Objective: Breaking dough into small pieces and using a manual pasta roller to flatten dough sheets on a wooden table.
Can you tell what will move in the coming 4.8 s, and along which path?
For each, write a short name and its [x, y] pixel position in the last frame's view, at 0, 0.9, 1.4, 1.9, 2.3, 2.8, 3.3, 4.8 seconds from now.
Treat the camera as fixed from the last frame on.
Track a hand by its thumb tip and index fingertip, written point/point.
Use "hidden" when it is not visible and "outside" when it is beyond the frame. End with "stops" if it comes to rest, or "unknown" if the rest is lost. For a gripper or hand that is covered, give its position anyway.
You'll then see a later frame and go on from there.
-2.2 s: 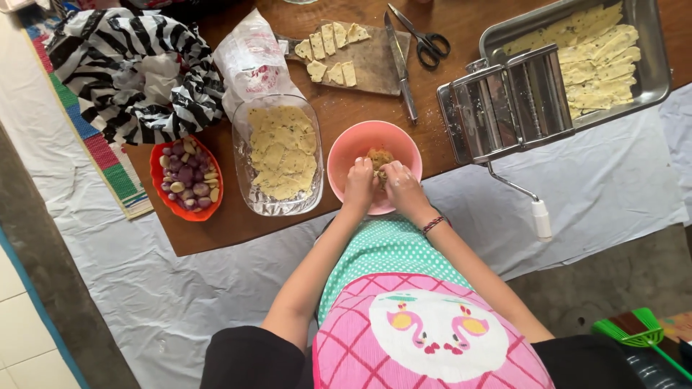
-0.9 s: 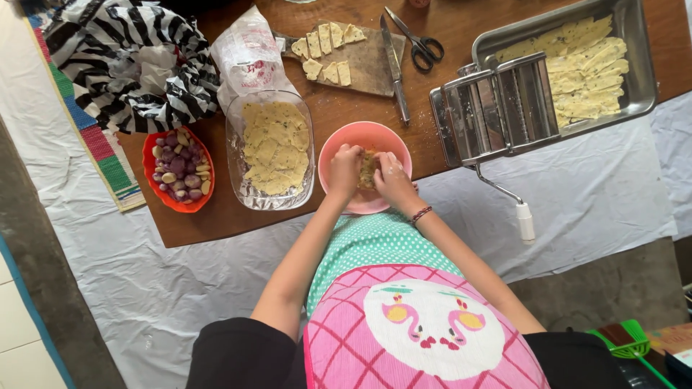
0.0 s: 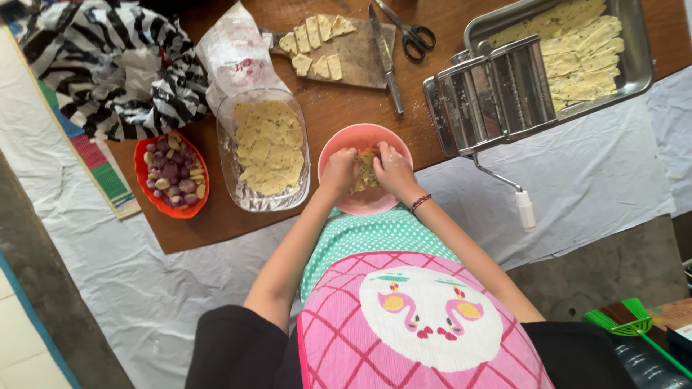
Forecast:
small piece of yellow herb dough: [365, 164] [350, 150] [342, 147] [347, 158] [352, 154] [355, 160] [360, 154] [367, 154]
left hand: [358, 163]/[355, 160] [350, 151]/[350, 151] [341, 145]/[345, 144] [346, 155]/[354, 144] [357, 155]/[350, 134] [349, 147]/[334, 130] [364, 149]/[358, 174] [354, 147]/[358, 175]
right hand: [374, 160]/[375, 147] [356, 164]/[357, 146] [354, 160]/[359, 145] [349, 162]/[341, 154] [359, 159]/[372, 137] [356, 166]/[352, 155] [364, 154]/[360, 159] [355, 163]/[374, 155]

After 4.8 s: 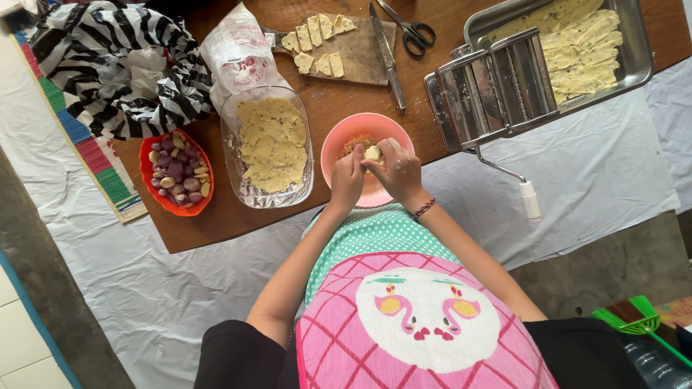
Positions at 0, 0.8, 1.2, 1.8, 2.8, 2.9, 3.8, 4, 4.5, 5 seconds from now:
left hand: [359, 147]/[364, 174] [375, 145]/[361, 176] [377, 153]/[370, 168] [375, 149]/[373, 170] [381, 155]/[369, 182] [381, 155]/[369, 181] [373, 156]/[369, 171] [368, 157]/[374, 174] [370, 149]/[370, 177] [383, 162]/[369, 147]
right hand: [361, 163]/[379, 155] [356, 174]/[377, 177] [361, 172]/[377, 175] [378, 143]/[383, 170] [372, 155]/[385, 174] [378, 148]/[381, 173] [376, 149]/[381, 163] [371, 156]/[375, 166] [362, 167]/[376, 168] [373, 146]/[378, 168]

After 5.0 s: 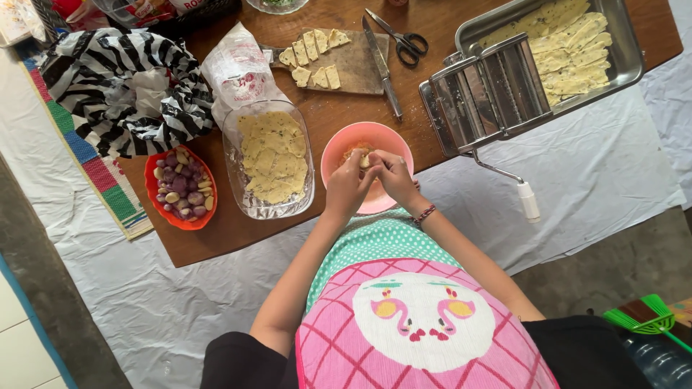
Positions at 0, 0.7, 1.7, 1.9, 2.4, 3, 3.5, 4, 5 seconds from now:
small piece of yellow herb dough: [365, 161] hidden [371, 156] [374, 155] [423, 148] [471, 129] [473, 130] [462, 113] [498, 118]
left hand: [381, 167]/[366, 154] [367, 151]/[366, 179] [377, 156]/[374, 176] [377, 154]/[382, 179] [413, 140]/[402, 172] [451, 129]/[444, 147] [454, 136]/[455, 138] [461, 117]/[442, 138] [493, 108]/[476, 147]
right hand: [370, 152]/[376, 174] [370, 154]/[382, 179] [378, 150]/[380, 176] [379, 161]/[384, 162] [401, 161]/[408, 139] [455, 138]/[449, 120] [456, 136]/[455, 126] [479, 104]/[452, 116] [462, 134]/[463, 152]

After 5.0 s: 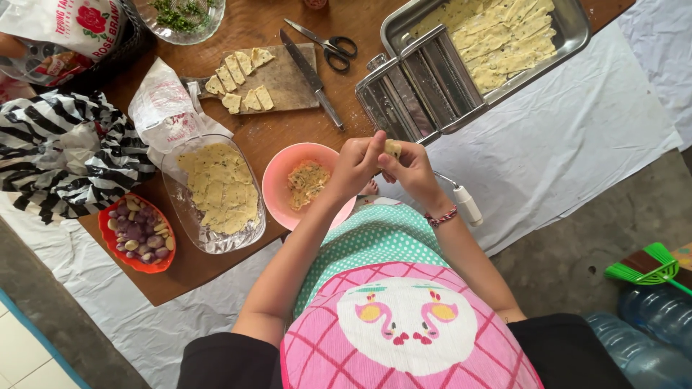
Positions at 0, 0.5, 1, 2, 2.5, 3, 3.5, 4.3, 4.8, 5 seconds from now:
small piece of yellow herb dough: [391, 149] [408, 141] [410, 88] [405, 106] [405, 106] [405, 106] [405, 106] [405, 106] [405, 106] [391, 137]
pasta roller crank with white handle: [467, 204] [465, 199] [463, 193] [398, 198] [465, 191] [442, 171] [385, 206] [477, 170] [433, 178] [410, 194]
left hand: [391, 136]/[386, 174] [406, 145]/[397, 156] [405, 113]/[410, 108] [362, 98]/[385, 103] [389, 104]/[403, 108] [379, 121]/[377, 119] [385, 126]/[380, 121] [381, 137]/[376, 134] [380, 135]/[376, 130] [381, 130]/[382, 130]
right hand: [379, 156]/[386, 171] [409, 183]/[420, 172] [445, 195]/[459, 199] [394, 196]/[392, 204] [442, 187]/[458, 197] [437, 171]/[439, 170] [375, 205]/[382, 210] [473, 170]/[478, 169] [428, 181]/[434, 179] [405, 195]/[409, 195]

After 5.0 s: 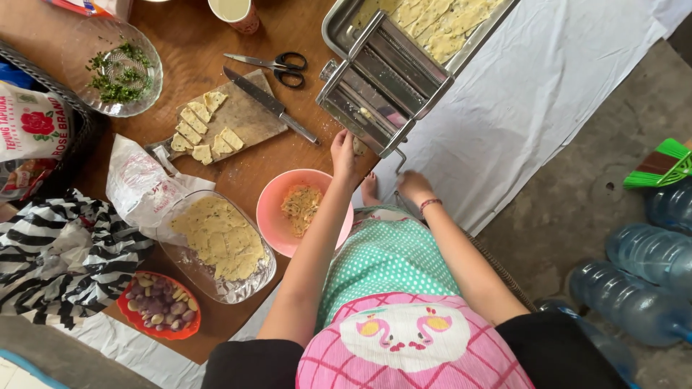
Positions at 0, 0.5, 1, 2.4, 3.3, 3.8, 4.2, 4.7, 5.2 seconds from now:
small piece of yellow herb dough: [359, 144] [340, 145] [309, 147] [205, 130] [203, 133] [200, 133] [201, 135] [201, 139] [204, 141]
pasta roller crank with white handle: [402, 178] [463, 157] [471, 143] stops
steel kitchen knife: [270, 105] [270, 105] [270, 105] [258, 99] [269, 122] [266, 119] [269, 123] [270, 136] [276, 137]
left hand: [351, 128]/[353, 128] [355, 128]/[356, 124] [324, 138]/[321, 125] [264, 135]/[266, 138] [252, 136]/[248, 132] [248, 134]/[246, 133] [249, 137]/[246, 136] [259, 138]/[245, 145] [256, 141]/[243, 146]
right hand: [398, 180]/[402, 179] [444, 162]/[458, 160] [369, 138]/[364, 119] [286, 130]/[285, 106] [282, 127]/[305, 135] [282, 122]/[305, 127] [285, 128]/[307, 131] [282, 140]/[305, 141] [289, 142]/[312, 141]

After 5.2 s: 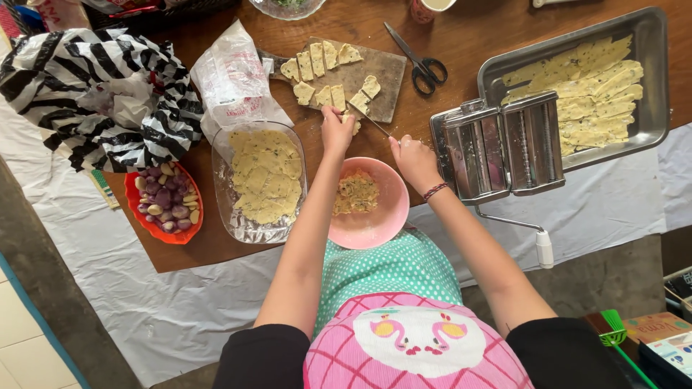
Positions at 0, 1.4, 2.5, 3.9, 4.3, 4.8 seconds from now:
small piece of yellow herb dough: [358, 105] [360, 117] [357, 116] [389, 64] stops
steel kitchen knife: [382, 129] [391, 147] [393, 151] [414, 119] [411, 111] [395, 90]
left hand: [353, 116]/[338, 112] [356, 120]/[344, 115] [351, 119]/[342, 113] [389, 72]/[395, 49] [388, 64]/[388, 38] [379, 59]/[377, 45]
right hand: [390, 140]/[404, 151] [400, 161]/[413, 169] [403, 165]/[416, 173] [422, 142]/[422, 161] [416, 135]/[417, 151] [400, 110]/[402, 124]

